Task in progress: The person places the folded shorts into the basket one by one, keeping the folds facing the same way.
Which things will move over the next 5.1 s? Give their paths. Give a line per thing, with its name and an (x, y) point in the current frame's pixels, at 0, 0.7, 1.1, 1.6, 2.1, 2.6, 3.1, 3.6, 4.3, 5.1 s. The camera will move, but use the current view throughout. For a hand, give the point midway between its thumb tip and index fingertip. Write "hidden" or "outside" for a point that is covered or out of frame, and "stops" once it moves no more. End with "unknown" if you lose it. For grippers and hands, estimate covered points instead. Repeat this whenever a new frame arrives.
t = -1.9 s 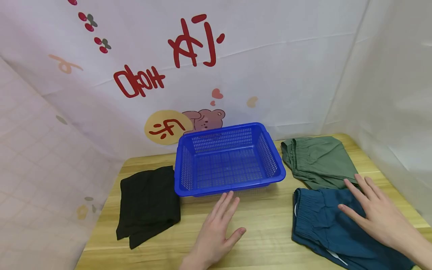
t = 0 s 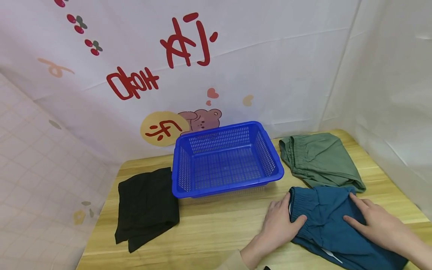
teal folded shorts: (337, 227) (327, 228) (312, 227) (288, 228) (263, 229) (254, 228) (256, 228) (256, 228) (256, 228) (257, 219)
left hand: (299, 203) (294, 207) (282, 204) (260, 206) (235, 211) (227, 211) (230, 212) (230, 211) (230, 209) (224, 202)
right hand: (350, 208) (337, 210) (321, 210) (295, 210) (269, 212) (272, 206) (274, 215) (270, 213) (271, 212) (275, 199)

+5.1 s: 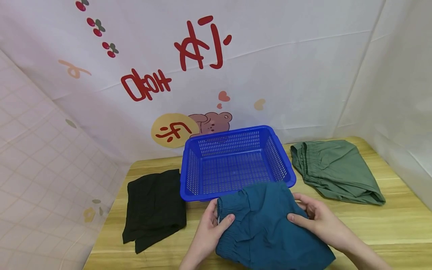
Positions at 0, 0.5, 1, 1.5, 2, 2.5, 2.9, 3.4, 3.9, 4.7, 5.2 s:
teal folded shorts: (267, 227) (267, 223) (265, 222) (255, 211) (248, 193) (240, 167) (232, 148) (230, 147) (234, 159) (235, 167) (236, 168)
left hand: (233, 208) (230, 206) (228, 205) (215, 200) (208, 185) (198, 162) (194, 145) (197, 142) (202, 150) (204, 163) (207, 165)
right hand: (286, 207) (289, 201) (288, 199) (279, 188) (273, 170) (264, 144) (254, 126) (247, 128) (249, 139) (249, 152) (247, 153)

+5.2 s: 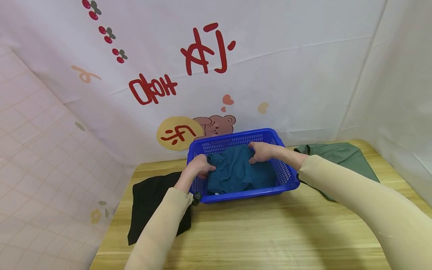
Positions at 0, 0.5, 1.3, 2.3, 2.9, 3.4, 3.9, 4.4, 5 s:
left hand: (211, 167) (215, 165) (231, 162) (263, 178) (272, 183) (289, 195) (300, 202) (311, 209) (321, 202)
right hand: (250, 155) (252, 160) (259, 163) (293, 177) (307, 173) (321, 172) (331, 172) (336, 173) (349, 173)

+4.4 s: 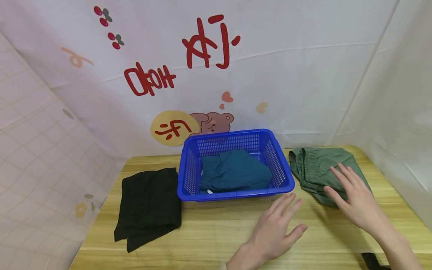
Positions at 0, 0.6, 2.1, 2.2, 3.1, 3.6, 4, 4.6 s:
olive green folded shorts: (327, 173) (327, 173) (334, 186) (335, 188) (340, 204) (341, 215) (334, 226) (309, 235)
left hand: (306, 213) (315, 205) (311, 182) (309, 181) unknown
right hand: (332, 177) (343, 178) (349, 189) (349, 191) (364, 192) (356, 202) (345, 210) (317, 218)

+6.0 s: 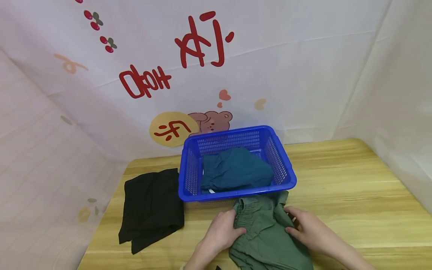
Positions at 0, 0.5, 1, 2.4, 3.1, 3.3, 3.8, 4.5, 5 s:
olive green folded shorts: (267, 233) (268, 233) (272, 230) (271, 205) (269, 203) (264, 197) (246, 179) (237, 150) (233, 149)
left hand: (242, 227) (244, 229) (248, 232) (239, 196) (236, 198) (230, 198) (214, 181) (205, 145) (205, 144)
right hand: (284, 225) (285, 225) (292, 222) (306, 196) (304, 193) (299, 188) (277, 162) (261, 125) (254, 125)

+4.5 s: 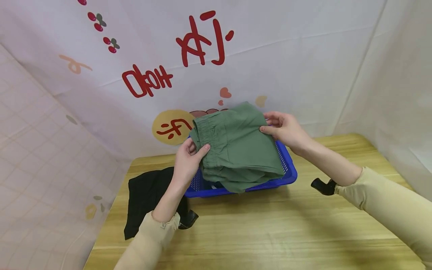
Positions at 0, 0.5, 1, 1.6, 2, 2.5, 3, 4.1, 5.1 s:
olive green folded shorts: (238, 147) (234, 146) (234, 154) (235, 160) (235, 162) (235, 163) (235, 163) stops
left hand: (207, 142) (207, 141) (206, 145) (209, 155) (212, 155) (214, 161) (213, 159) (202, 167) (187, 173)
right hand: (261, 122) (254, 122) (252, 131) (252, 139) (250, 150) (252, 158) (251, 156) (234, 172) (212, 183)

